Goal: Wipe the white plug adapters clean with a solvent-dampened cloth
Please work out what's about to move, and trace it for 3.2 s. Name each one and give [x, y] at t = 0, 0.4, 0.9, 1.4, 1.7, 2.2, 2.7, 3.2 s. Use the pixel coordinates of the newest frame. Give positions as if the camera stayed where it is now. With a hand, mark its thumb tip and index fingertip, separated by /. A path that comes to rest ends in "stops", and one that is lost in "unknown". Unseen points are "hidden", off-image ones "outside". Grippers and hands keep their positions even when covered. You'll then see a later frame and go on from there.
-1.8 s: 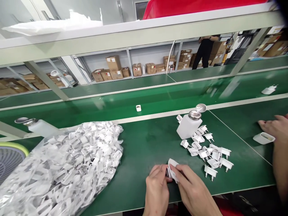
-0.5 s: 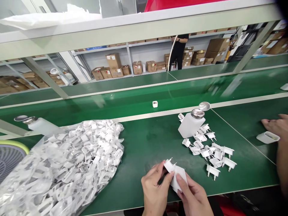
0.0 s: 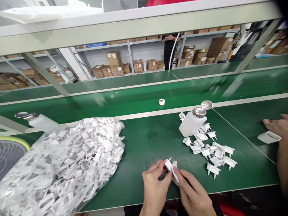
white cleaning cloth: [176, 173] [178, 175] [183, 176] [179, 168] [180, 169] [181, 169] [184, 173] [192, 172]
white plug adapter: [168, 165] [171, 167] [172, 167] [171, 169] [174, 169] [174, 170] [173, 167] [180, 181]
left hand: [170, 171]/[173, 167] [170, 173]/[175, 166] [173, 173]/[175, 165] [171, 175]/[176, 166] [173, 174]/[177, 166] [173, 174]/[176, 166] [173, 173]/[176, 165] [181, 191]/[176, 174]
right hand: [183, 183]/[176, 171] [188, 181]/[175, 171] [188, 180]/[184, 172] [185, 180]/[179, 170] [186, 181]/[178, 170] [186, 179]/[178, 171] [190, 180]/[181, 173] [195, 173]/[191, 167]

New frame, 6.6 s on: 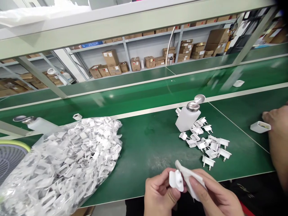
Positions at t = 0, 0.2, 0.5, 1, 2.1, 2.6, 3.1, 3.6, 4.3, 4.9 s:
white cleaning cloth: hidden hidden [191, 182] [235, 168] hidden hidden [226, 106] [192, 108] [202, 112] [167, 169]
white plug adapter: [176, 181] [179, 187] [177, 171] hidden hidden hidden hidden hidden hidden hidden
white plug adapter: hidden hidden hidden hidden hidden hidden [153, 155] [160, 157] [163, 161] [162, 162]
left hand: [181, 187]/[179, 174] [175, 182]/[181, 178] [174, 174]/[178, 167] [204, 137]/[204, 129] [65, 178]/[78, 167] [58, 180]/[72, 170] [147, 157]/[152, 154] [158, 154]/[161, 151] [160, 168]/[164, 157] [158, 164]/[168, 161]

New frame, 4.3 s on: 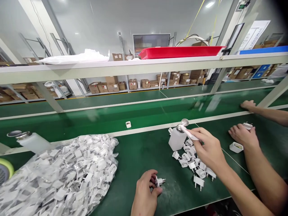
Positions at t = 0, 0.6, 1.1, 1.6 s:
white cleaning cloth: [189, 134] [163, 190] [162, 192] [172, 199]
white plug adapter: [159, 182] [158, 183] [157, 184] [164, 186]
left hand: [157, 191]/[160, 178] [154, 186]/[164, 182] [157, 187]/[160, 179] [159, 189]/[162, 180]
right hand: [192, 139]/[184, 136] [174, 197]/[161, 183] [168, 202]/[162, 185] [170, 194]/[163, 194]

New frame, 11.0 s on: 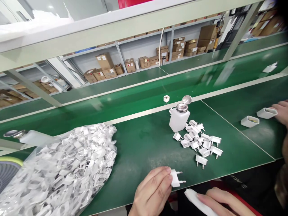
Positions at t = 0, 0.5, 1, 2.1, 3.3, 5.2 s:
white cleaning cloth: hidden hidden hidden [184, 111] [168, 167] hidden
white plug adapter: [175, 178] [173, 166] [172, 157] [164, 165] [161, 163] hidden
left hand: [168, 185]/[172, 178] [205, 139]/[203, 130] [166, 160]/[174, 154] [160, 168]/[166, 160] [155, 167]/[165, 159] [121, 160]/[117, 153]

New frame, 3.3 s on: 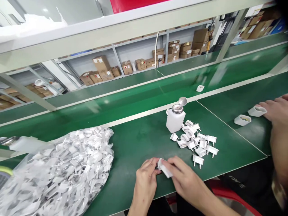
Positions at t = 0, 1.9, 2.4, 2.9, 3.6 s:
white cleaning cloth: [165, 169] hidden hidden [182, 172] [163, 173]
white plug adapter: hidden hidden hidden [119, 173] [154, 174]
left hand: [153, 169]/[163, 161] [118, 164]/[114, 156] [83, 162]/[78, 159] [118, 179]/[119, 165] [151, 178]/[153, 164]

